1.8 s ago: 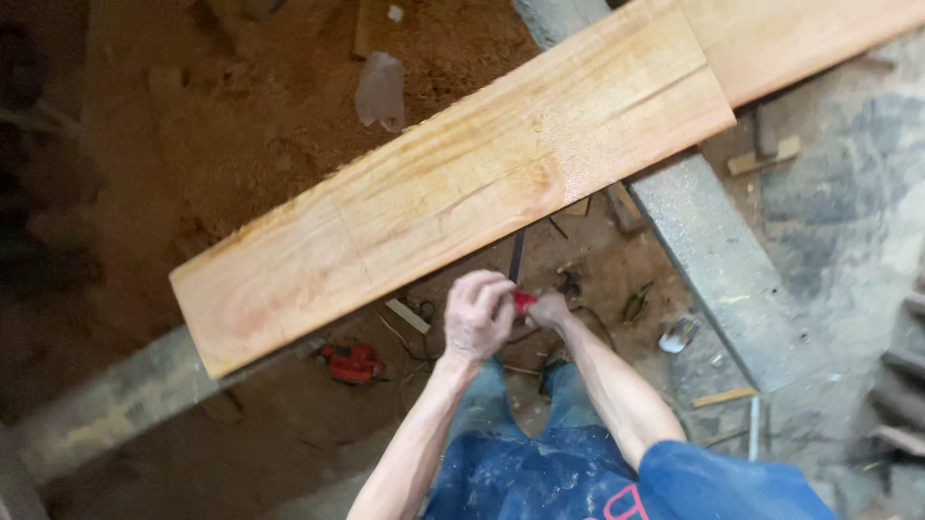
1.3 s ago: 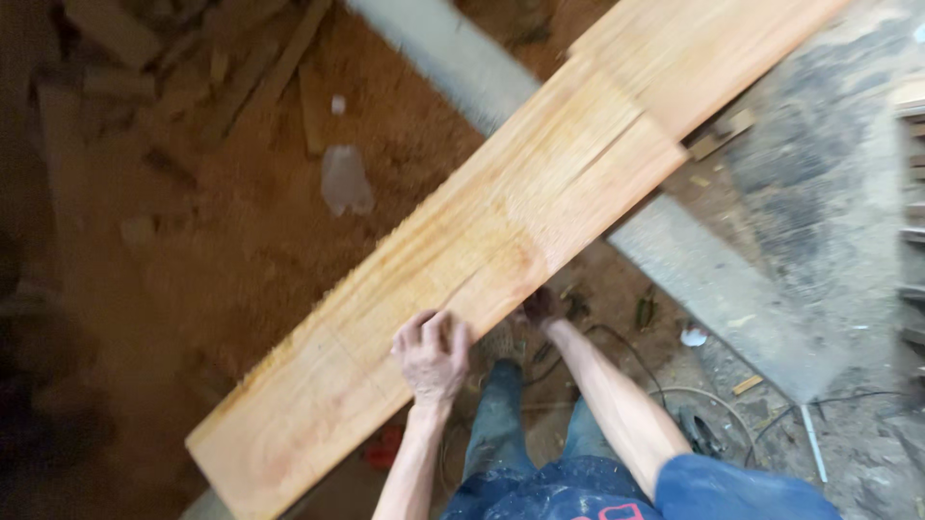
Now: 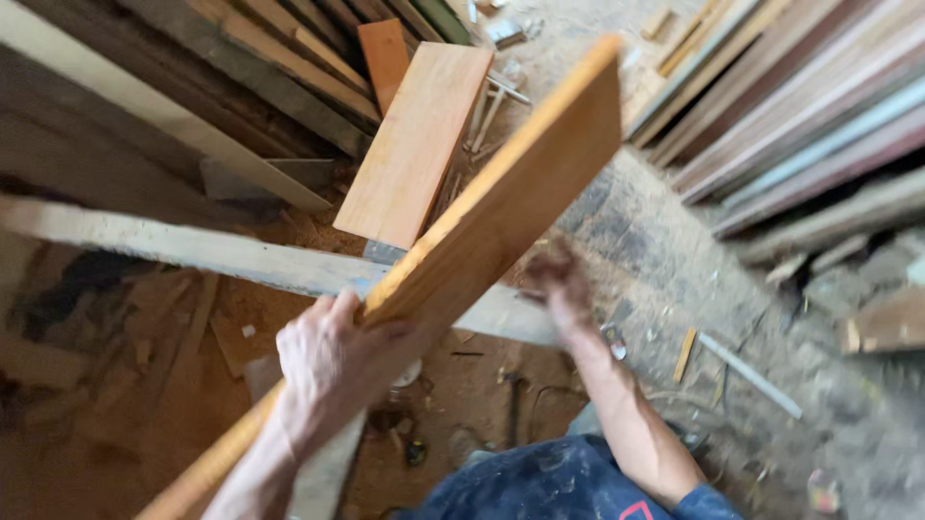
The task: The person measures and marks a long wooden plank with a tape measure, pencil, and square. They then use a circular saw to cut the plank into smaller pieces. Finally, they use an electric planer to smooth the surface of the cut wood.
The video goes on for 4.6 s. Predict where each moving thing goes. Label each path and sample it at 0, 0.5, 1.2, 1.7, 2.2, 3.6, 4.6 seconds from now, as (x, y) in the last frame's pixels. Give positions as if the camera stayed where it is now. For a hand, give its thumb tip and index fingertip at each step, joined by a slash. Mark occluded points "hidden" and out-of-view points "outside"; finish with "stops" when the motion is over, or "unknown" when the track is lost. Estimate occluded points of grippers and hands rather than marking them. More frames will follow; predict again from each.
medium-length pale wooden plank: (419, 289) (494, 132) outside outside outside outside outside
short pale wooden board: (415, 142) (415, 142) (415, 142) (415, 142) (425, 125) outside (417, 77)
left hand: (406, 330)/(356, 318) (496, 142)/(466, 110) outside outside (455, 20)/(414, 42) outside (509, 41)/(521, 47)
right hand: (540, 266)/(554, 244) (751, 110)/(748, 110) outside outside outside outside (401, 64)/(398, 64)

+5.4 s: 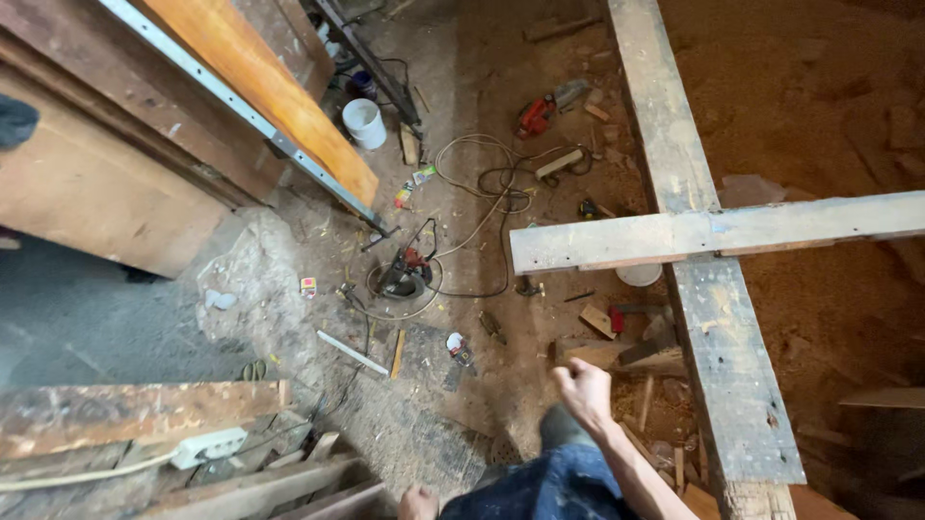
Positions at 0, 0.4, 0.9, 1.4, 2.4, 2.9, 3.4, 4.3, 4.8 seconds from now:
long orange-brown wooden plank: (260, 87) (260, 87) (260, 87) (260, 87) (260, 87) (260, 87) (252, 27) outside outside
left hand: (433, 479)/(431, 478) (430, 347)/(429, 350) (466, 170)/(470, 171) (451, 116)/(454, 122) (363, 54)/(377, 62) (270, 34)/(253, 44) (275, 25)/(255, 31) outside outside
right hand: (561, 371)/(568, 377) (528, 263)/(532, 264) (548, 128)/(549, 133) (508, 104)/(504, 102) (388, 26)/(391, 33) outside outside outside outside

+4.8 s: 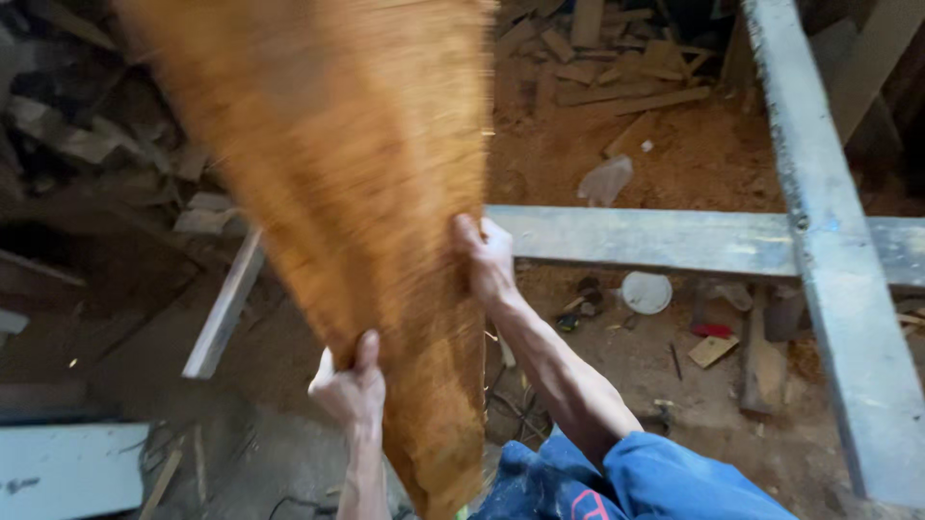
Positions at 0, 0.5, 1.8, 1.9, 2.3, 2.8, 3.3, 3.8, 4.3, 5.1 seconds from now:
long orange-brown wooden plank: (379, 217) (580, 186) (459, 300) (468, 303) (539, 280) (785, 236) (774, 196) (794, 190) (752, 253) (840, 245)
left hand: (370, 333)/(350, 333) (504, 214)/(463, 225) (526, 283)/(507, 271) (530, 301)/(514, 281) (534, 302)/(524, 277) (696, 323)/(670, 285) outside outside outside outside
right hand: (463, 219)/(453, 235) (616, 223)/(595, 221) (524, 334)/(512, 331) (528, 336)/(514, 332) (553, 337)/(549, 347) (827, 454)/(849, 472) outside outside outside outside

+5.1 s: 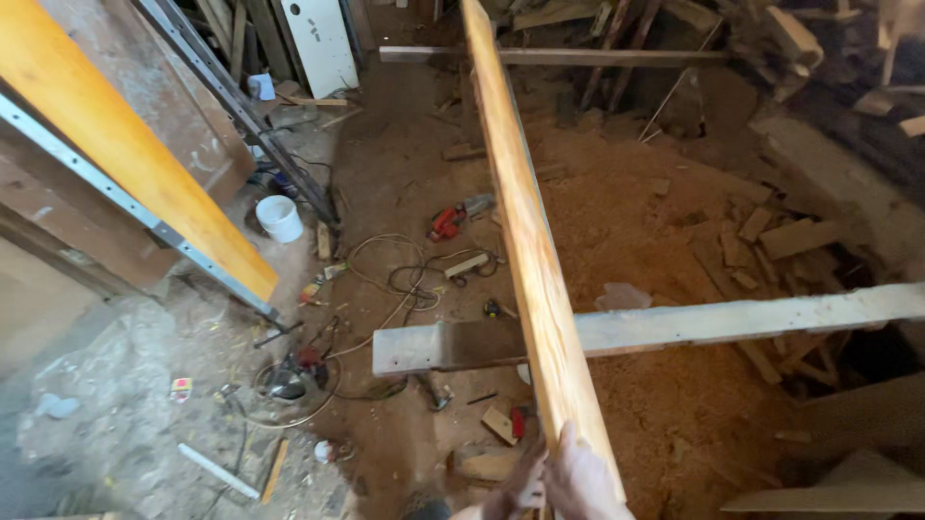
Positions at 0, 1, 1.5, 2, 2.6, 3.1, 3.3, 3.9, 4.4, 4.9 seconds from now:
long orange-brown wooden plank: (528, 231) (606, 288) (513, 280) (564, 279) (672, 235) (529, 285) (508, 298) (516, 278) (505, 268) (532, 268)
left hand: (541, 443)/(549, 451) (597, 446)/(636, 444) (484, 479)/(440, 485) (534, 463)/(562, 455) (644, 317)/(657, 277) (529, 452)/(504, 457) (478, 478)/(449, 485) (504, 477)/(464, 485) (514, 469)/(475, 482) (518, 440)/(494, 430)
right hand: (554, 467)/(572, 431) outside/(699, 433) (554, 506)/(564, 514) (749, 480)/(698, 458) outside/(897, 364) (653, 479)/(631, 476) (570, 492)/(571, 502) (557, 478)/(573, 490) (564, 463)/(584, 480) (622, 445)/(639, 467)

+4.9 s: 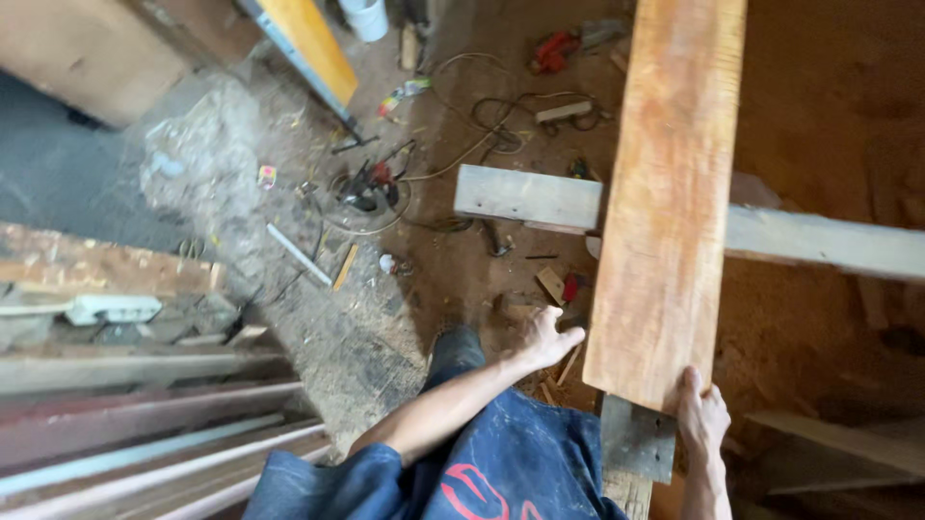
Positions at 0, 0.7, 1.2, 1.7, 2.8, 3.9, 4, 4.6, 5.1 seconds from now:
long orange-brown wooden plank: (676, 137) (765, 226) (765, 226) (765, 226) (765, 226) (765, 226) (765, 226) outside outside
red electric planer: (555, 52) (555, 52) (555, 52) (555, 52) (617, 9) outside outside (705, 20) outside
left hand: (580, 327)/(557, 306) (369, 222)/(378, 234) (348, 146)/(349, 158) (450, 10)/(446, 11) (561, 11)/(561, 15) outside outside outside outside
right hand: (689, 367)/(696, 388) (522, 167)/(524, 171) (490, 94)/(493, 103) (564, 18)/(566, 19) outside outside outside outside outside

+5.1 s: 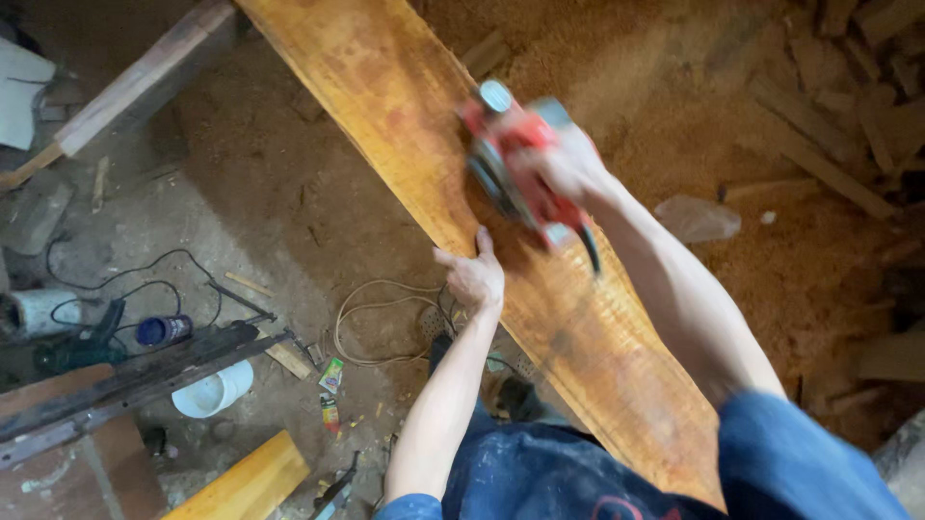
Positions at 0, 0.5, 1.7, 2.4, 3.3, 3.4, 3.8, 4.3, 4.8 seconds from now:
long orange-brown wooden plank: (528, 267) (552, 309) (463, 153) (510, 246) (508, 263) (523, 266) (565, 318) (588, 320) (583, 329)
red electric planer: (523, 166) (582, 247) outside (618, 231) (582, 187) (574, 170) (705, 329) (754, 456) (704, 277)
left hand: (482, 230)/(432, 250) (483, 236)/(430, 254) (446, 174)/(407, 207) (444, 172)/(405, 190) (448, 180)/(413, 199) (450, 180)/(415, 200) (461, 192)/(419, 206) (486, 212)/(440, 224) (499, 196)/(447, 208)
right hand: (521, 170)/(514, 152) (581, 252)/(570, 225) outside (640, 260)/(645, 206) (593, 212)/(592, 152) (581, 191)/(577, 133) (721, 380)/(735, 322) outside/(797, 467) (671, 286)/(675, 246)

